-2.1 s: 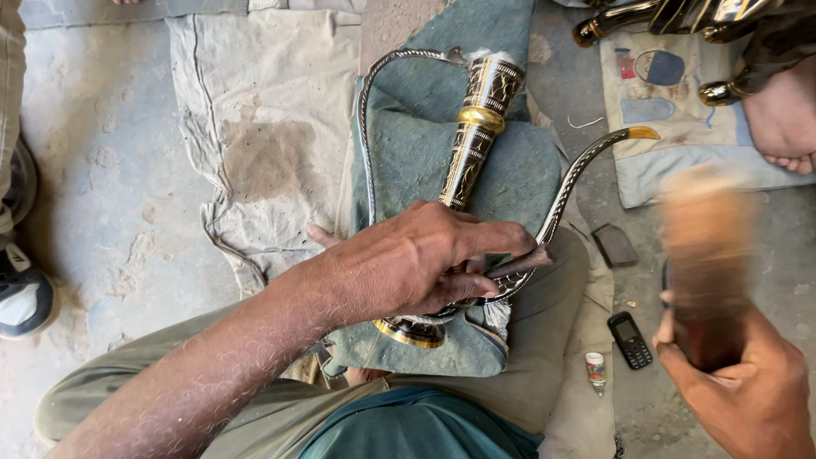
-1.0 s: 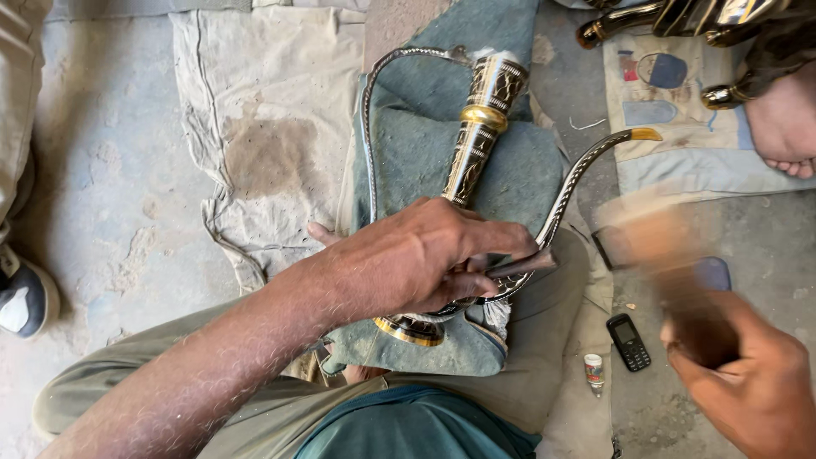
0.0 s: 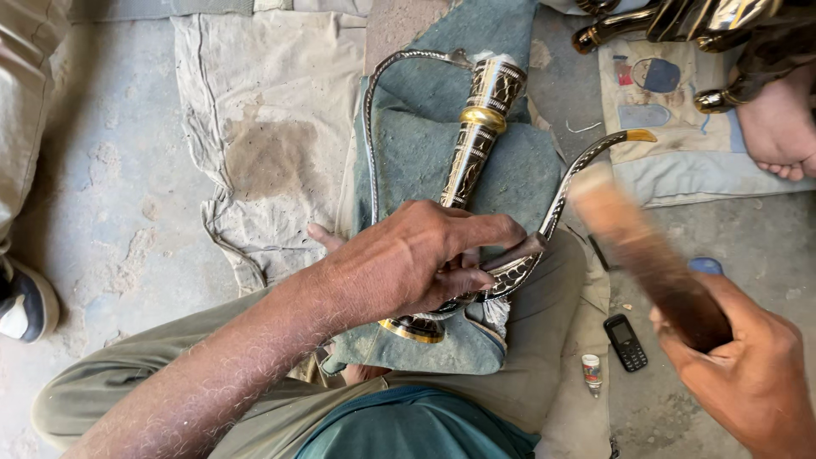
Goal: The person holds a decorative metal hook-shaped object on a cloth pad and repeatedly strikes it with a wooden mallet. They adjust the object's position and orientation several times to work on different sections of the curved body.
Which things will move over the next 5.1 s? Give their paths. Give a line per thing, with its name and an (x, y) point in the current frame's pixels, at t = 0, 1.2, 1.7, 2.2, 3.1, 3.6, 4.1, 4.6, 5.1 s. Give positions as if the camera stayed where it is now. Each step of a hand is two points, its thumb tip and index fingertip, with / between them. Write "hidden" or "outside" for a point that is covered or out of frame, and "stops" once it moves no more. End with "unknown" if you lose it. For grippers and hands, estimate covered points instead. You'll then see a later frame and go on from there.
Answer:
wooden mallet stick: (653, 261) (729, 271) (738, 272) (699, 281) (680, 294) (734, 343) (670, 280) (639, 276) (757, 262)
small metal chisel: (513, 254) (504, 250) (518, 258) (514, 258) (489, 255) (461, 257) (479, 270) (483, 273) (494, 280)
left hand: (499, 290)/(530, 238) (497, 289)/(510, 238) (496, 291)/(532, 246) (491, 293)/(521, 245) (487, 295)/(502, 251) (468, 298)/(462, 255) (473, 303)/(477, 260) (474, 304)/(486, 262) (475, 307)/(499, 263)
right hand: (668, 332)/(672, 296) (670, 320)/(697, 274) (658, 354)/(683, 317) (671, 352)/(685, 313) (635, 347)/(655, 316) (671, 364)/(714, 307) (701, 323)/(711, 267) (688, 328)/(702, 272) (682, 336)/(700, 288)

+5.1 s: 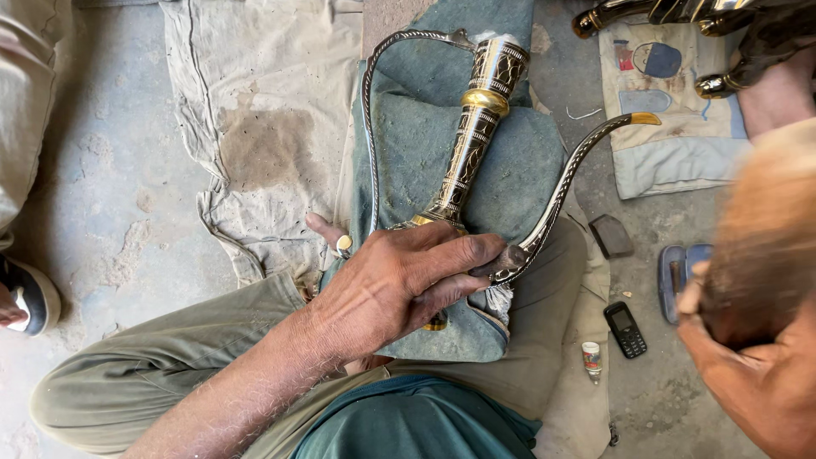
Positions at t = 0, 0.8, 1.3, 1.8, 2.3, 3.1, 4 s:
wooden mallet stick: (762, 242) (760, 284) (634, 291) (689, 405) (655, 385) (721, 318) (745, 265)
small metal chisel: (498, 263) (507, 272) (506, 276) (414, 308) (403, 284) (520, 241) (521, 242)
left hand: (479, 290)/(503, 245) (482, 295)/(516, 259) (484, 298)/(520, 259) (417, 368)/(431, 336) (420, 326)/(417, 289) (499, 272)/(524, 220) (503, 276)/(534, 224)
right hand: (685, 318)/(704, 270) (676, 332)/(686, 306) (670, 326)/(682, 298) (560, 351)/(604, 353) (501, 328)/(529, 332) (635, 335)/(658, 318) (659, 330)/(678, 341)

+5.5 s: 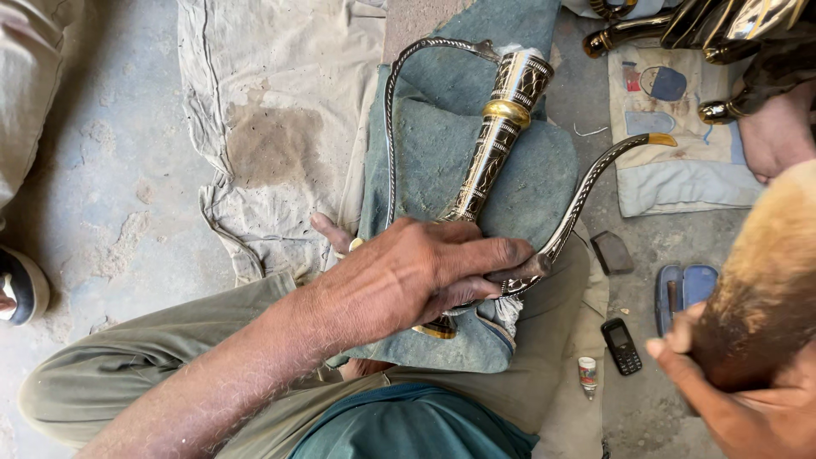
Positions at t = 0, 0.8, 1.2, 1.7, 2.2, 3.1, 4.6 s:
wooden mallet stick: (762, 283) (682, 303) (689, 301) (693, 289) (705, 397) (764, 275) (781, 290)
small metal chisel: (518, 269) (520, 270) (525, 270) (519, 271) (518, 246) (518, 248) (516, 254)
left hand: (495, 300)/(529, 255) (498, 296)/(531, 252) (500, 296)/(539, 256) (498, 296)/(543, 257) (506, 279)/(531, 216) (502, 282)/(530, 227) (498, 286)/(529, 232)
right hand: (666, 341)/(694, 321) (686, 336)/(707, 294) (688, 343)/(704, 300) (698, 334)/(719, 311) (614, 358)/(668, 326) (686, 315)/(704, 284) (701, 325)/(716, 316)

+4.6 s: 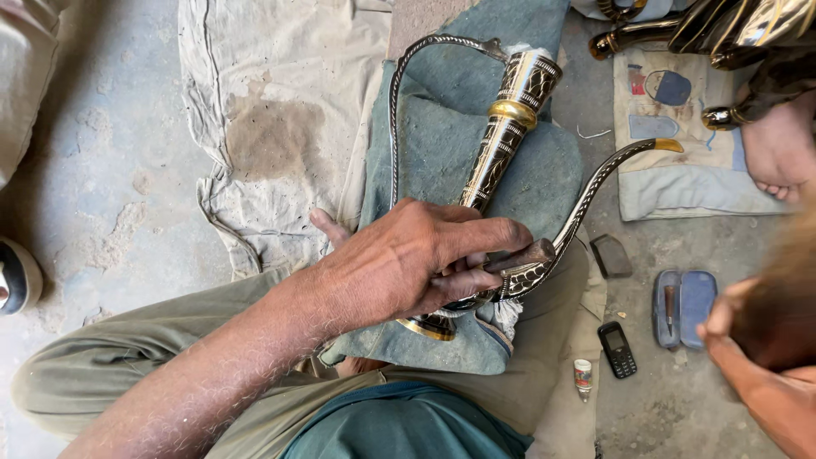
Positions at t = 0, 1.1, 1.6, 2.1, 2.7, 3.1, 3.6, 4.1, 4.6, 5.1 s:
wooden mallet stick: (780, 300) (680, 260) (703, 260) (763, 253) (753, 244) (759, 252) (709, 239) (752, 268) (775, 273) (769, 318)
small metal chisel: (519, 258) (524, 246) (528, 248) (528, 249) (533, 249) (529, 251) (532, 247) (524, 235) (525, 239) (521, 231)
left hand: (500, 290)/(533, 236) (506, 285)/(533, 229) (513, 284)/(542, 224) (513, 284)/(545, 226) (506, 279)/(541, 230) (507, 281)/(536, 229) (500, 281)/(533, 234) (508, 275)/(527, 220) (502, 276)/(522, 228) (512, 267)/(538, 208)
right hand: (699, 332)/(715, 323) (691, 340)/(697, 306) (685, 343)/(689, 311) (688, 339)/(698, 304) (686, 329)/(697, 289) (693, 331)/(713, 297) (678, 327)/(686, 279) (663, 334)/(685, 298) (695, 317)/(711, 300) (699, 318)/(718, 302)

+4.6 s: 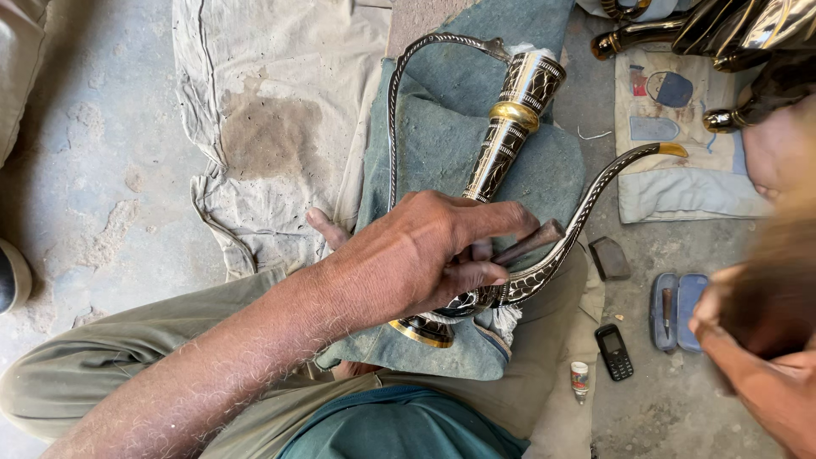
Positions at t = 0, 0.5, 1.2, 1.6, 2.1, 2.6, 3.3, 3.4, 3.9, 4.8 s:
wooden mallet stick: (778, 280) (771, 326) (769, 198) (661, 242) (779, 235) (763, 229) (681, 277) (780, 287) (667, 392) (787, 235)
small metal chisel: (527, 245) (523, 237) (518, 232) (518, 232) (517, 231) (523, 237) (522, 253) (517, 244) (391, 209) (473, 210)
left hand: (502, 282)/(523, 234) (513, 274)/(540, 214) (497, 276)/(520, 220) (501, 274)/(521, 220) (499, 276)/(515, 224) (499, 277)/(520, 223) (509, 286)/(538, 240) (496, 275)/(504, 240) (413, 255)/(393, 233) (476, 255)/(447, 228)
right hand: (695, 323)/(712, 306) (699, 324)/(719, 309) (699, 299)/(712, 254) (696, 309)/(699, 269) (699, 306)/(714, 263) (694, 328)/(704, 281) (708, 338)/(722, 298) (678, 343)/(698, 306) (543, 346)/(570, 334) (721, 226)/(750, 184)

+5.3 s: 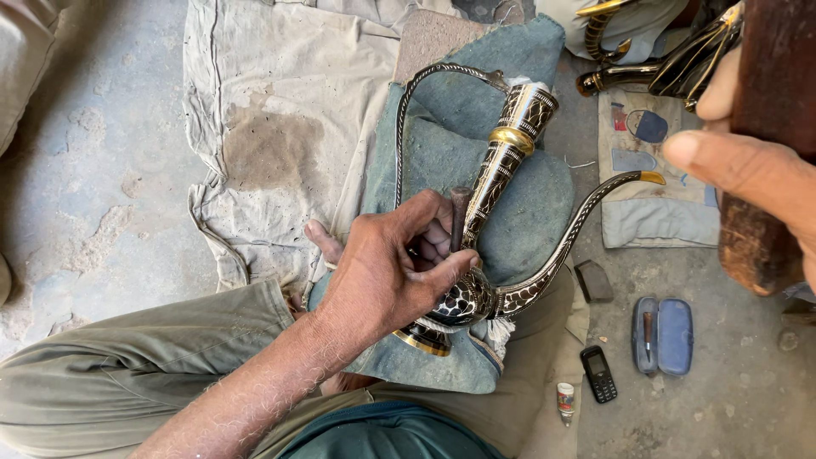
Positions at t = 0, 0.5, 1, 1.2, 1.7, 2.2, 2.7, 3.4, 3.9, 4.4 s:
wooden mallet stick: (771, 128) (703, 122) (711, 330) (722, 378) (655, 298) (690, 283) (753, 262) (718, 341) (728, 226) (672, 273)
small metal chisel: (458, 222) (432, 211) (483, 248) (494, 253) (497, 267) (501, 264) (498, 261) (496, 243) (499, 242) (502, 252)
left hand: (468, 263)/(440, 246) (457, 257)/(422, 242) (474, 289)/(503, 228) (472, 293)/(504, 238) (477, 298)/(505, 256) (482, 299)/(511, 251) (487, 299)/(516, 246) (482, 285)/(508, 222) (479, 280)/(498, 229) (477, 291)/(499, 239)
right hand: (696, 165)/(711, 139) (683, 232)/(699, 185) (653, 359)/(690, 301) (661, 373)/(705, 328) (654, 356)/(671, 323) (666, 367)/(685, 345) (682, 358)/(712, 356) (660, 342)/(681, 336) (661, 319)/(675, 309) (663, 335)/(674, 286)

